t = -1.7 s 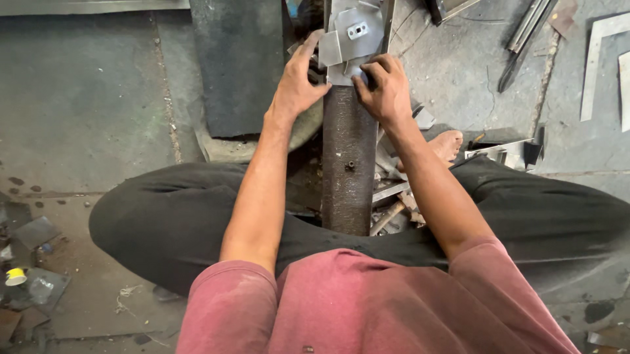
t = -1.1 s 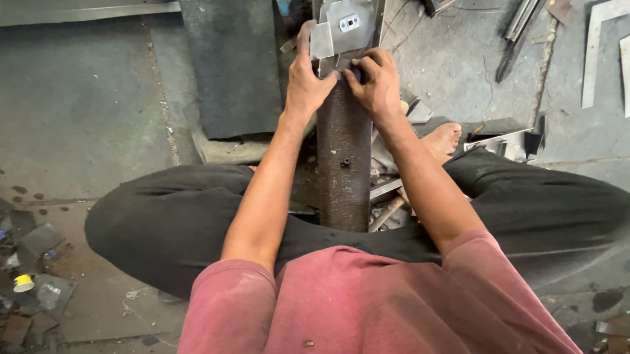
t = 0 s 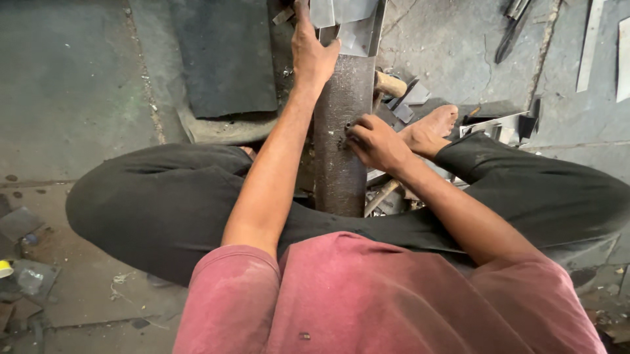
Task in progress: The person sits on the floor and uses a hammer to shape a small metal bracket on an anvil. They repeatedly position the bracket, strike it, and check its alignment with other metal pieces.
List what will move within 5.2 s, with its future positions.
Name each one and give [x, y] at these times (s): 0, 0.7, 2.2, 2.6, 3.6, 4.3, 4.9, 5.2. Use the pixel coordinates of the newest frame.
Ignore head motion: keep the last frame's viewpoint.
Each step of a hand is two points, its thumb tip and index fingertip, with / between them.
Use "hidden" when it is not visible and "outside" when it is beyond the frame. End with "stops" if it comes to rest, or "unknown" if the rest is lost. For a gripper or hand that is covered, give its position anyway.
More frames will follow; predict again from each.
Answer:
wooden-handled metal hammer: hidden hidden hidden hidden [342, 92] [425, 81] [402, 77] [381, 93]
left hand: [342, 33]/outside [340, 27]/outside [327, 29]/outside [307, 32]/outside [304, 28]/outside [338, 20]/outside [337, 28]/outside [336, 28]/outside
right hand: [351, 144]/[349, 133] [362, 80]/[363, 73] [383, 65]/[384, 70] [356, 95]/[377, 87] [334, 102]/[343, 97] [416, 107]/[422, 104] [388, 117]/[390, 107] [380, 123]/[390, 119]

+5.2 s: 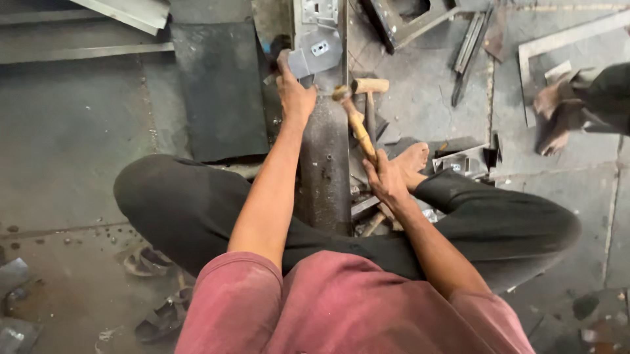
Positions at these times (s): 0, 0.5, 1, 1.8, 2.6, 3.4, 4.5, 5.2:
wooden-handled metal hammer: [360, 133] [351, 151] [343, 147] [354, 151] [374, 124] [361, 152] hidden [347, 153]
small dark metal nut: [329, 156] [327, 123] [324, 89] [329, 84] stops
left hand: [317, 84]/[284, 45] [319, 82]/[278, 44] [320, 83]/[287, 44] [322, 81]/[277, 46] [320, 82]/[275, 44] [329, 86]/[291, 44] outside [323, 82]/[295, 45]
right hand: [362, 159]/[371, 156] [336, 168]/[331, 153] [326, 86]/[327, 72] [353, 168]/[361, 163] [372, 139]/[378, 140] [366, 167]/[376, 163] [244, 94]/[260, 62] [338, 96]/[343, 72]

